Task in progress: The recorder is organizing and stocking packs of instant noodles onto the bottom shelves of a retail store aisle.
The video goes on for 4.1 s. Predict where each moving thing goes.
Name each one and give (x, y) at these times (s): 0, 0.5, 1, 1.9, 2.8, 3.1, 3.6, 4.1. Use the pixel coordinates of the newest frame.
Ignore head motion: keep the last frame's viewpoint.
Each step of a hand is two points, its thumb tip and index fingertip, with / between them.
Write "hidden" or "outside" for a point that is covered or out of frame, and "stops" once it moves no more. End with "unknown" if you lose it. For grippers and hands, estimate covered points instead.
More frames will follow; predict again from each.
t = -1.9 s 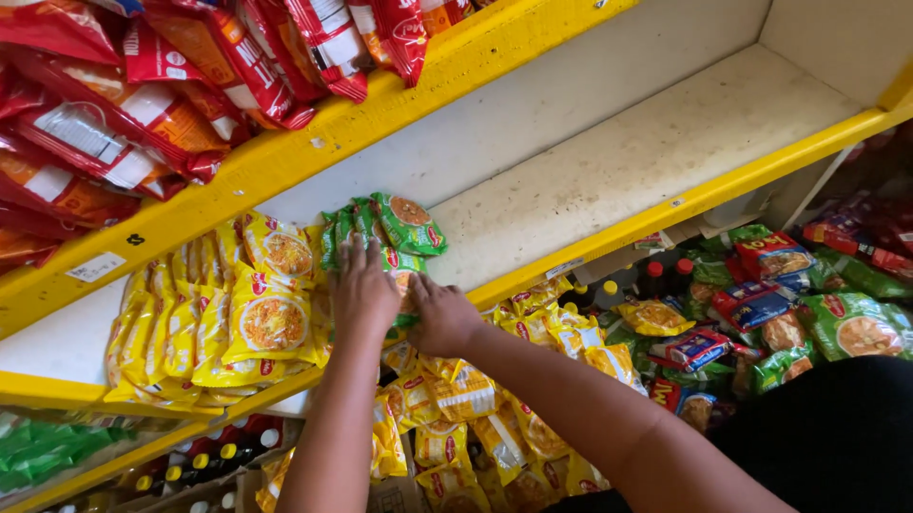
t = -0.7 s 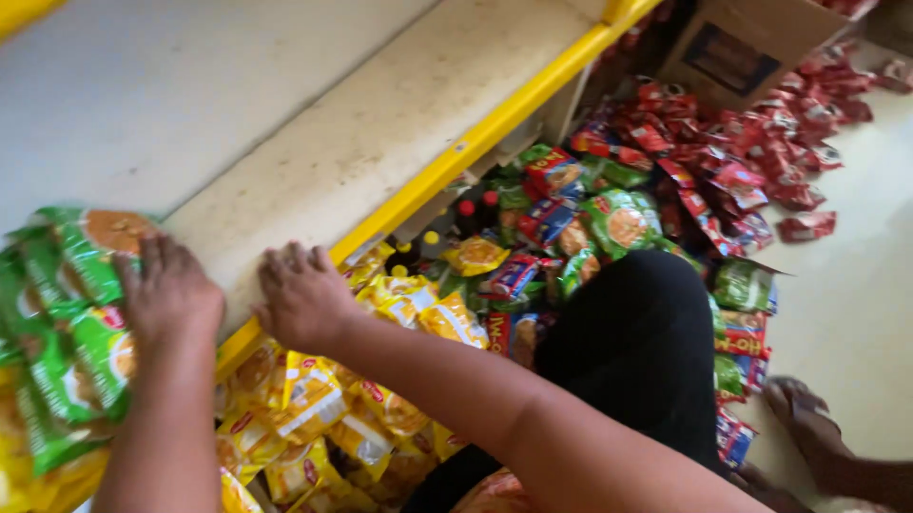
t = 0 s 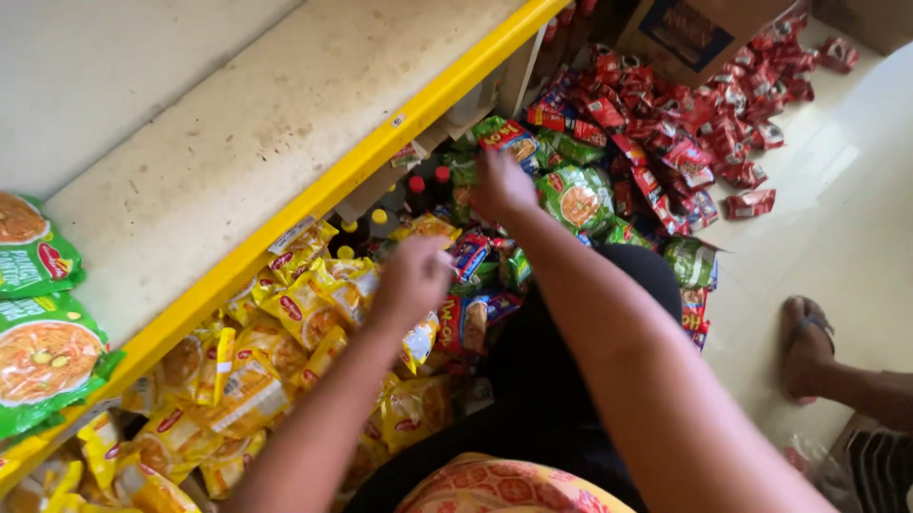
green noodle pack: (518, 266) (482, 299) (333, 354) (314, 352) (204, 465) (79, 305) (70, 332) hidden
green noodle pack: hidden hidden hidden hidden (320, 274) (307, 220) (112, 237) (92, 272)
left hand: (440, 258)/(444, 245) (462, 326)/(450, 301) (356, 317)/(342, 301) (344, 320)/(334, 308) (282, 339)/(266, 308) (141, 262)/(95, 244) (98, 269)/(17, 240) (156, 280)/(110, 231)
right hand: (475, 192)/(480, 175) (486, 285)/(488, 266) (478, 258)/(472, 238) (476, 265)/(472, 263) (388, 241)/(386, 192) (375, 201)/(375, 145) (199, 246)/(198, 202) (216, 272)/(200, 264)

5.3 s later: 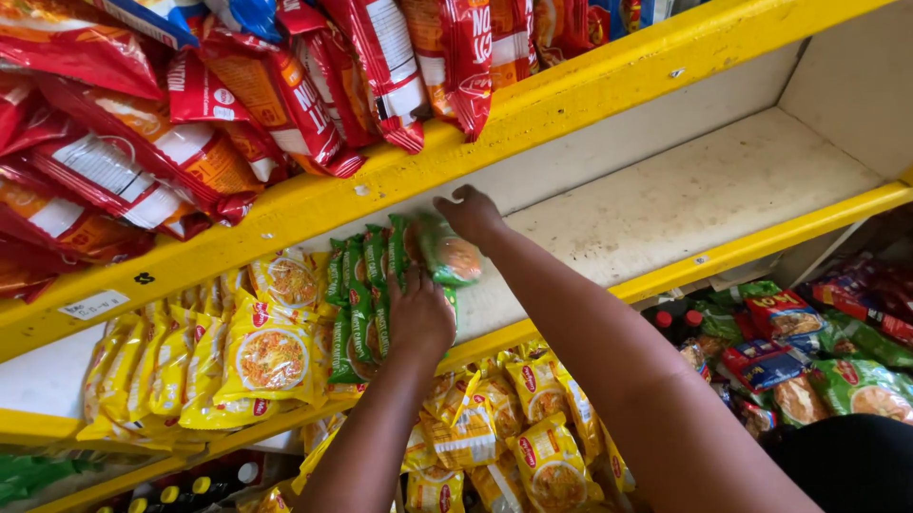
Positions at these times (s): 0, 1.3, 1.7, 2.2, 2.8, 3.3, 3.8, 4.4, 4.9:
green noodle pack: (444, 306) (379, 330) hidden hidden hidden hidden (386, 302) stops
green noodle pack: (449, 252) (369, 238) (408, 237) stops
green noodle pack: hidden outside outside outside outside outside outside (450, 296) hidden
green noodle pack: (867, 392) (867, 392) (867, 392) (867, 392) (867, 392) (892, 373) (872, 346) (819, 274) (657, 309)
left hand: (447, 304)/(429, 277) (411, 298)/(382, 251) (483, 323)/(462, 264) (816, 381)/(818, 365) (893, 432)/(858, 411) outside/(880, 388) outside/(886, 371) (451, 288)/(425, 266) (434, 293)/(435, 255)
right hand: (438, 210)/(456, 198) (393, 259)/(409, 234) (546, 274)/(541, 269) outside outside (895, 408)/outside (884, 353)/(849, 348) (823, 288)/(825, 243) (674, 320)/(668, 276)

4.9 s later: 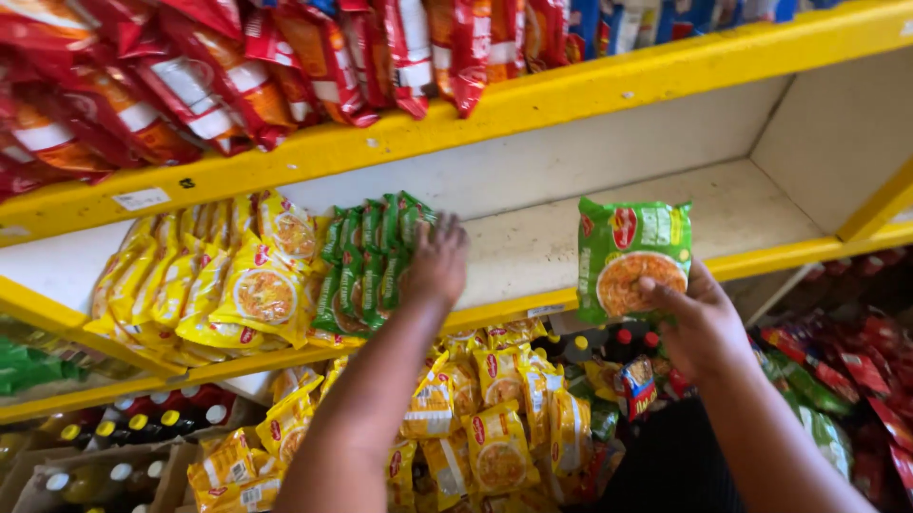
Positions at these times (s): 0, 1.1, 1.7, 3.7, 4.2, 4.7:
green noodle pack: (633, 261) (552, 245) (462, 211) hidden hidden hidden
left hand: (448, 256)/(454, 225) (542, 244)/(522, 221) (460, 213)/(453, 185) unknown
right hand: (646, 283)/(647, 251) (560, 263)/(561, 240) (528, 277)/(534, 267) outside outside outside

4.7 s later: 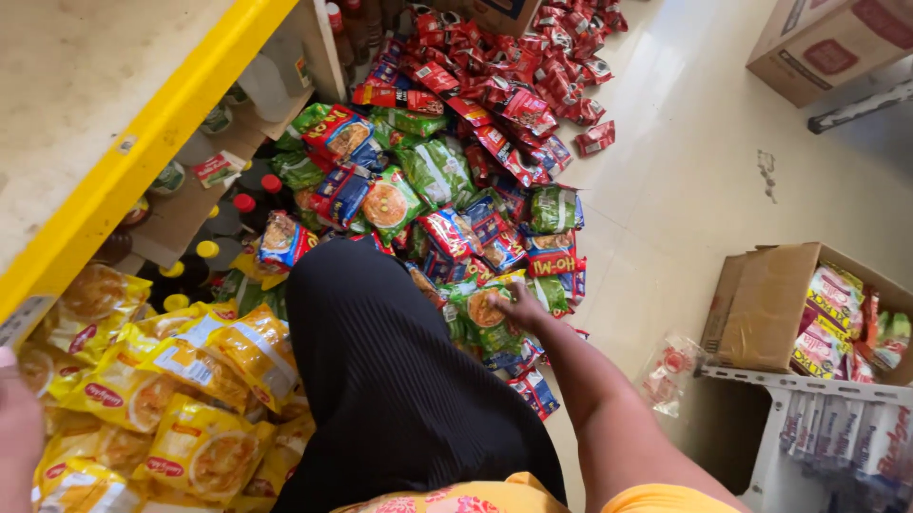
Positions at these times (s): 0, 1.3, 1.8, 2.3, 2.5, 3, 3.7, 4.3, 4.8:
green noodle pack: (485, 305) outside outside outside outside outside outside outside outside
green noodle pack: (501, 339) outside outside outside outside outside outside outside outside
left hand: (13, 354)/(19, 358) outside outside outside outside outside outside outside outside
right hand: (488, 299)/(508, 282) outside outside outside outside outside outside outside outside

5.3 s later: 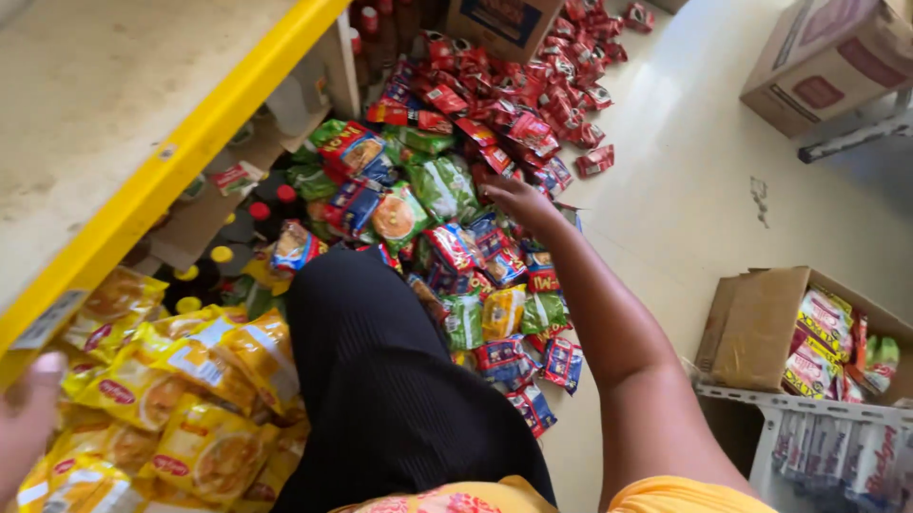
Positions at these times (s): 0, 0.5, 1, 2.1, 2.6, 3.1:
green noodle pack: (442, 187) (442, 187) (402, 168) hidden outside outside
left hand: (78, 356)/(43, 317) (87, 349)/outside (107, 343)/outside outside outside outside
right hand: (486, 192)/(485, 190) (477, 201)/(479, 203) (444, 178)/(462, 187) outside outside outside

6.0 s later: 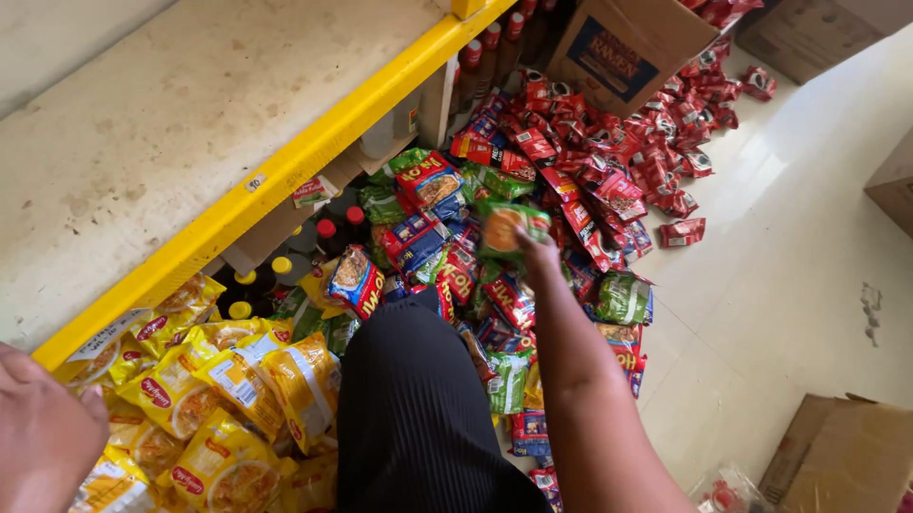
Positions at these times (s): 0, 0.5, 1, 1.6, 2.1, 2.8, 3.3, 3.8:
green noodle pack: (512, 231) (519, 242) (513, 249) (484, 263) outside (119, 227) (175, 163) (101, 203)
green noodle pack: hidden hidden hidden (465, 205) outside outside (83, 276) (40, 323)
right hand: (514, 229)/(520, 228) (522, 244)/(528, 250) (524, 253)/(529, 246) (523, 262)/(500, 212) outside/(88, 488) (166, 251)/(156, 208) (180, 197)/(206, 152) (144, 247)/(165, 194)

